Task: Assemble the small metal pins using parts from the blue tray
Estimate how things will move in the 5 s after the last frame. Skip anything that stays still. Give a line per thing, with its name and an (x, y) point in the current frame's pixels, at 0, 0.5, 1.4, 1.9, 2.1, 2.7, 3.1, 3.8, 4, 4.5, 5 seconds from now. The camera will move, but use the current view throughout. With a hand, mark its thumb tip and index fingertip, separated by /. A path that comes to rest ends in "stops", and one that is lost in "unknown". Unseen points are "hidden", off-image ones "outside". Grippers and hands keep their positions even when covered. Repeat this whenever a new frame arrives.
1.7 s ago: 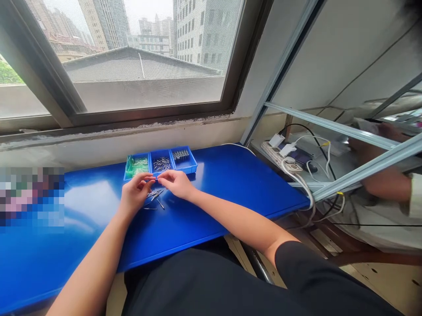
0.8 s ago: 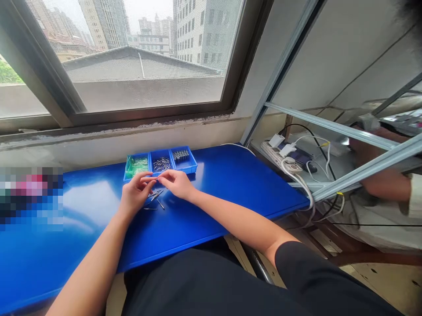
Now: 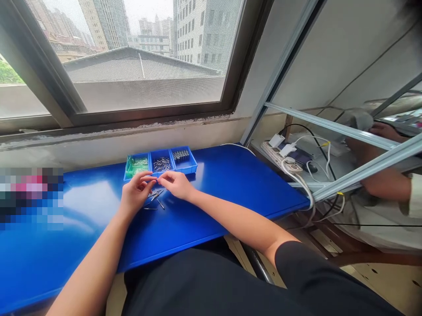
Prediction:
left hand: (156, 182)/(151, 173) (153, 181)/(153, 175) (153, 181)/(153, 188) (156, 183)/(156, 182) (154, 182)/(154, 185) (157, 184)/(157, 182) (156, 183)/(156, 184) (156, 184)/(157, 181) (156, 183)/(157, 182) (155, 182)/(156, 183) (155, 182)/(156, 187)

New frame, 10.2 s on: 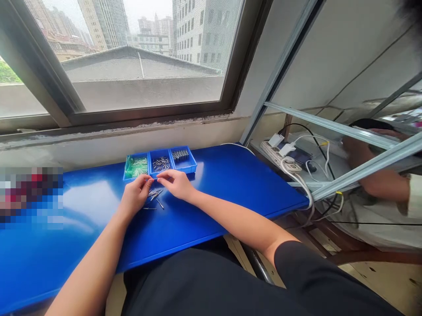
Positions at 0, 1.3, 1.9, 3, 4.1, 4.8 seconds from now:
left hand: (152, 181)/(152, 183) (155, 183)/(155, 180) (155, 182)/(154, 184) (155, 183)/(155, 183) (160, 187)/(158, 182) (153, 181)/(154, 186)

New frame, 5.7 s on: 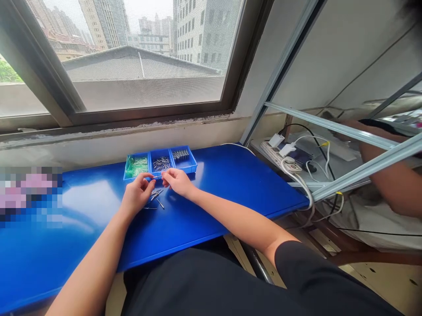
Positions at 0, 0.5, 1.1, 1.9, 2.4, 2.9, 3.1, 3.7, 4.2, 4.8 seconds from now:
right hand: (160, 173)/(164, 180) (160, 174)/(164, 176) (163, 172)/(162, 164) (160, 194)/(155, 195) (162, 192)/(157, 193) (162, 190)/(156, 190) (162, 187)/(155, 187) (161, 178)/(159, 177) stops

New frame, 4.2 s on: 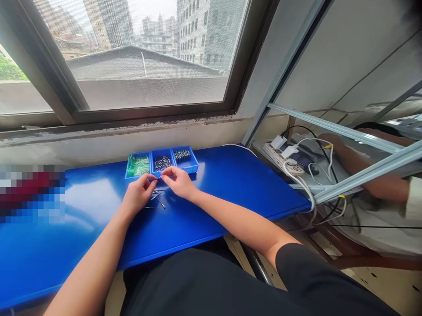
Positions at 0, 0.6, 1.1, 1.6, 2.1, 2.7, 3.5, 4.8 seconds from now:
right hand: (162, 177)/(162, 176) (162, 177)/(160, 175) (162, 177)/(160, 176) (162, 176)/(160, 175) (162, 177)/(160, 176) (161, 178)/(160, 177) (161, 181)/(159, 179) (164, 173)/(164, 163)

